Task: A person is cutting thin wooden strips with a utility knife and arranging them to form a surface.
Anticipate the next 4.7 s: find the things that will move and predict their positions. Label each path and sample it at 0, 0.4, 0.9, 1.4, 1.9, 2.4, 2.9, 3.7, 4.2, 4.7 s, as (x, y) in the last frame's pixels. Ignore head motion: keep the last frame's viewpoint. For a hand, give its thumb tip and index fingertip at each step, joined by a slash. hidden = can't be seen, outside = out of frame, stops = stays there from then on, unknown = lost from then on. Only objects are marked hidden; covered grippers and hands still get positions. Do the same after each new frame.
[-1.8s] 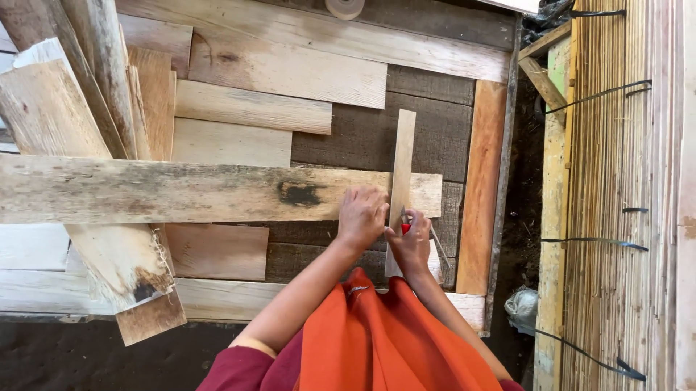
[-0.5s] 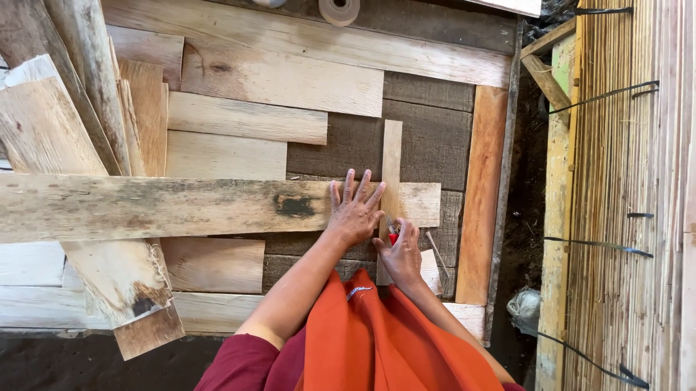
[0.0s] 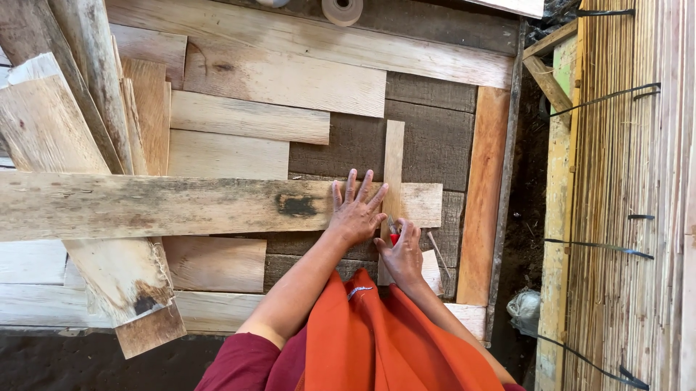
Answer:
red utility knife: (395, 237) (394, 237) (394, 238) (394, 238) (394, 238) (393, 238) (393, 237) (395, 238) (390, 246) (393, 252)
right hand: (374, 242)/(398, 220) (374, 242)/(398, 220) (373, 243)/(398, 222) (374, 244)/(398, 222) (374, 243)/(398, 221) (374, 244)/(397, 222) (374, 244)/(397, 222) (375, 243)/(399, 221) (373, 251)/(396, 227) (377, 256)/(399, 234)

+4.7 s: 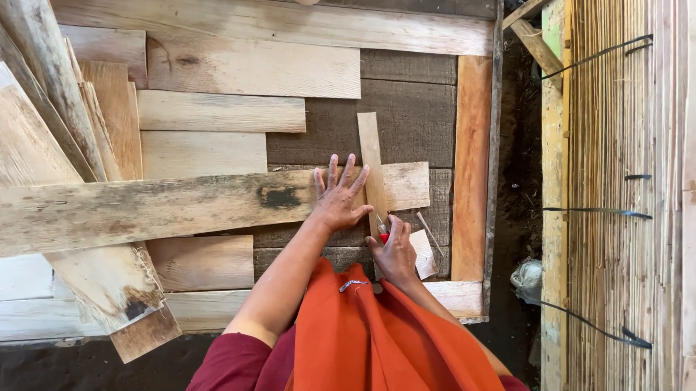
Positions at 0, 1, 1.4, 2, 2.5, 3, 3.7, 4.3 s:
red utility knife: (384, 236) (378, 237) (377, 236) (403, 226) (391, 228) (398, 218) (380, 216) (387, 208)
right hand: (368, 241)/(389, 217) (363, 241)/(384, 215) (362, 242)/(384, 214) (389, 229)/(396, 221) (376, 231)/(384, 222) (389, 223)/(395, 209) (368, 224)/(374, 198) (374, 215)/(388, 195)

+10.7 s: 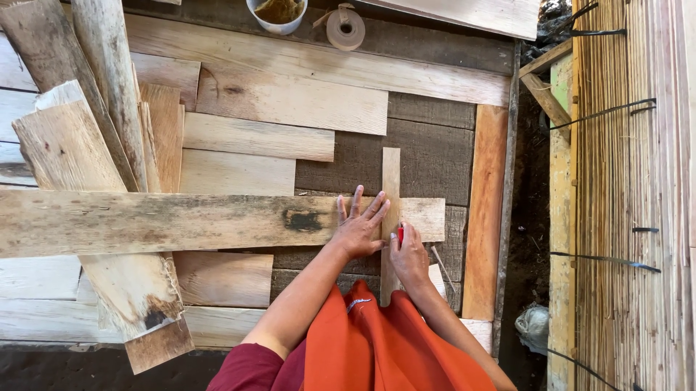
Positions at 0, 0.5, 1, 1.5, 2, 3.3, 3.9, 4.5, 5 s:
red utility knife: (400, 236) (398, 236) (398, 237) (411, 235) (396, 257) (421, 258) (439, 246) (434, 247) (414, 244)
right hand: (393, 236)/(400, 224) (392, 237)/(400, 223) (392, 237)/(399, 223) (404, 237)/(409, 232) (379, 267)/(399, 245) (420, 240)/(420, 238) (446, 222)/(445, 218) (437, 222)/(436, 225) (414, 225)/(413, 224)

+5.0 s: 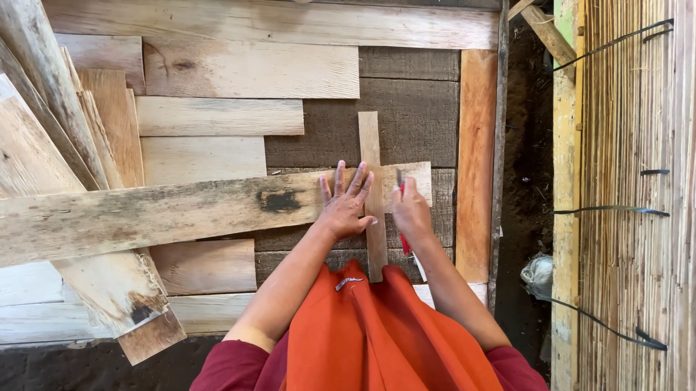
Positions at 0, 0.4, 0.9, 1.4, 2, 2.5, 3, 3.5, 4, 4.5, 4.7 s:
red utility knife: (402, 212) (390, 210) (387, 213) (388, 230) (391, 213) (387, 211) (388, 228) (390, 239) (390, 211) (392, 212) (394, 228)
right hand: (400, 193)/(400, 191) (378, 188)/(385, 192) (372, 191)/(381, 193) (382, 227)/(387, 226) (385, 187)/(385, 190) (375, 187)/(382, 190) (380, 208)/(383, 209) (386, 237)/(389, 238) (377, 188)/(383, 192) (377, 190)/(384, 191) (379, 205)/(384, 207)

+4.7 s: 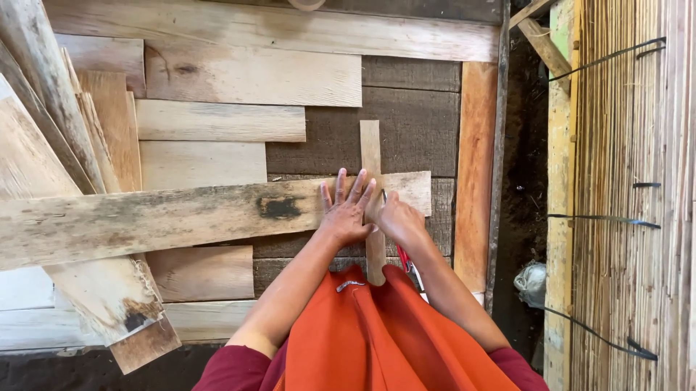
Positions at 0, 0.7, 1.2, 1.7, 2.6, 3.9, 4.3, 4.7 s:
red utility knife: (396, 236) (401, 244) (390, 218) (394, 229) (394, 231) (391, 220) (392, 222) (392, 229)
right hand: (382, 213)/(386, 214) (392, 221)/(398, 226) (379, 194)/(386, 197) (377, 206)/(382, 207) (378, 204)/(384, 207) (384, 190)/(384, 193) (382, 195)/(387, 195) (381, 215)/(387, 214)

